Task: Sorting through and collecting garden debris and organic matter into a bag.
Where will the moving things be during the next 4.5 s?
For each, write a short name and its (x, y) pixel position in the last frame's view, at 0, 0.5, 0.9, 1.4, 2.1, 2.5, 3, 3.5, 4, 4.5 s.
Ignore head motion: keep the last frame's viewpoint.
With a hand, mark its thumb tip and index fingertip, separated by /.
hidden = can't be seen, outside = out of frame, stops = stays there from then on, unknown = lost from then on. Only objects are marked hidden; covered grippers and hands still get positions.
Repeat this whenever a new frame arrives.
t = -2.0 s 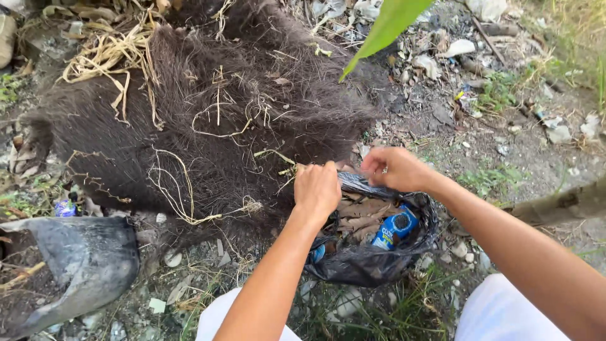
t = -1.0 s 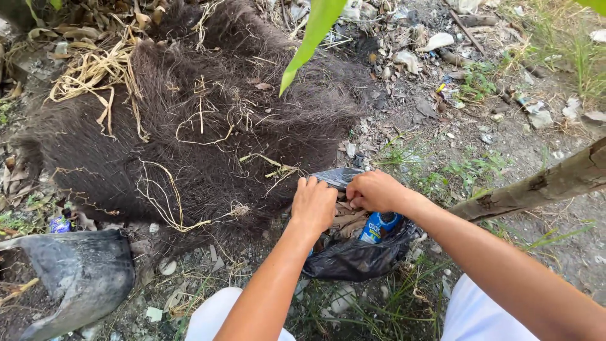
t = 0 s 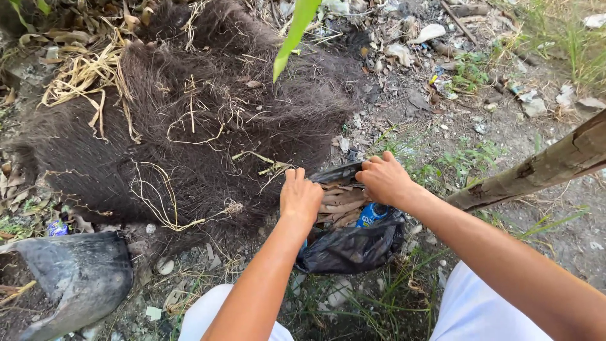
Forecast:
black plastic bag of dry leaves and litter: (348, 222) (345, 216) (347, 222) (349, 223) (346, 227) (345, 222) (344, 214) (341, 215) stops
left hand: (310, 200)/(309, 197) (298, 193)/(297, 180) (309, 196)/(308, 186) (314, 195)/(318, 181) (316, 206)/(320, 190) (316, 204)/(317, 194) (319, 204)/(321, 198) (318, 209)/(322, 198) (318, 206)/(320, 199) (325, 210)/(325, 198)
right hand: (369, 192)/(364, 182) (375, 199)/(367, 174) (374, 191)/(365, 175) (364, 189)/(363, 187) (364, 203)/(364, 203) (356, 216)/(357, 204) (357, 215)/(359, 210) (354, 209)/(361, 202) (351, 213)/(356, 206) (350, 210)/(356, 203)

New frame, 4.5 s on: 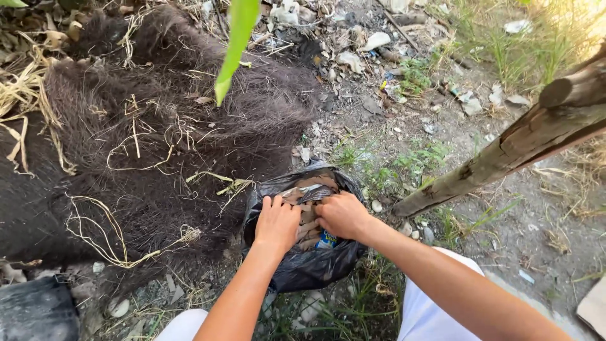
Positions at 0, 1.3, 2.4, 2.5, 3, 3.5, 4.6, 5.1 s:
black plastic bag of dry leaves and litter: (307, 228) (309, 231) (314, 227) (313, 226) (314, 226) (321, 228) (310, 229) (307, 210)
left hand: (295, 226)/(294, 213) (271, 221)/(273, 218) (270, 177)/(270, 179) (276, 187)/(262, 184) (279, 193)/(269, 186) (260, 181)/(255, 187) (274, 215)/(253, 201) (243, 181)/(234, 186)
right hand: (319, 222)/(325, 214) (331, 230)/(328, 228) (335, 206)/(334, 204) (335, 204)/(333, 202) (334, 188)/(333, 172) (331, 196)/(332, 189) (357, 206)/(358, 205) (366, 178)/(368, 176)

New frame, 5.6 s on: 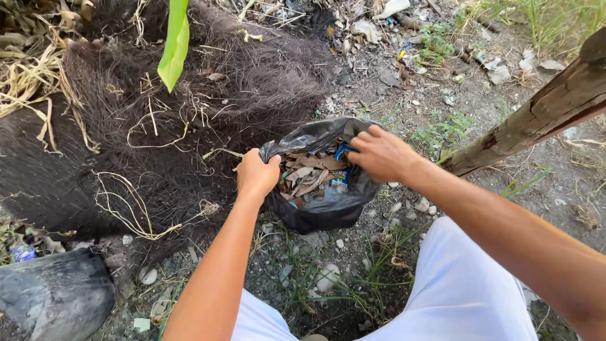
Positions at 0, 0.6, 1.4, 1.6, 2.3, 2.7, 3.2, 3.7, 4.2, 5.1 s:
black plastic bag of dry leaves and litter: (320, 175) (329, 173) (330, 163) (331, 165) (326, 160) (326, 166) (322, 172) (324, 172) (320, 163) (316, 164)
left hand: (277, 157)/(266, 159) (301, 161)/(297, 147) (319, 208)/(314, 205) (317, 200)/(313, 206) (306, 219)/(306, 214) (306, 212)/(304, 209) (309, 208)/(306, 206) (320, 221)/(310, 210) (313, 184)/(311, 185) (311, 178)/(309, 178)
right hand: (370, 166)/(356, 156) (346, 177)/(348, 169) (343, 182)/(344, 172) (342, 182)/(345, 172) (363, 178)/(363, 178) (350, 178)/(353, 175) (345, 175)/(344, 169) (342, 163)/(344, 160) (342, 148)/(341, 141) (341, 130)/(349, 119)

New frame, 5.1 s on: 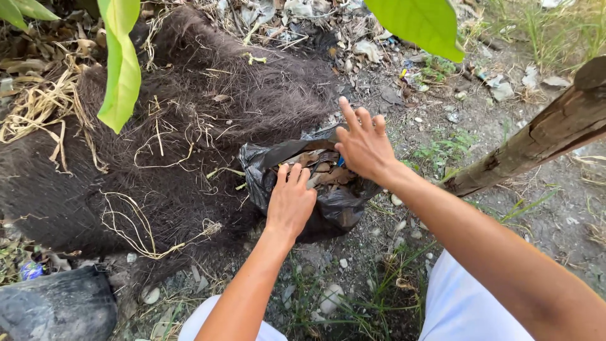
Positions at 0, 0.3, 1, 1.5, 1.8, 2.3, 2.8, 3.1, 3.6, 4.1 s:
black plastic bag of dry leaves and litter: (312, 183) (312, 188) (322, 183) (372, 215) (416, 323) outside outside outside outside (596, 101)
left hand: (307, 197)/(305, 197) (309, 197)/(305, 197) (317, 190)/(315, 192) (334, 259)/(341, 252) outside outside outside outside outside outside
right hand: (338, 148)/(345, 138) (335, 161)/(347, 157) (354, 154)/(348, 152) (401, 195)/(396, 193) (490, 311)/(483, 311) outside outside outside outside outside

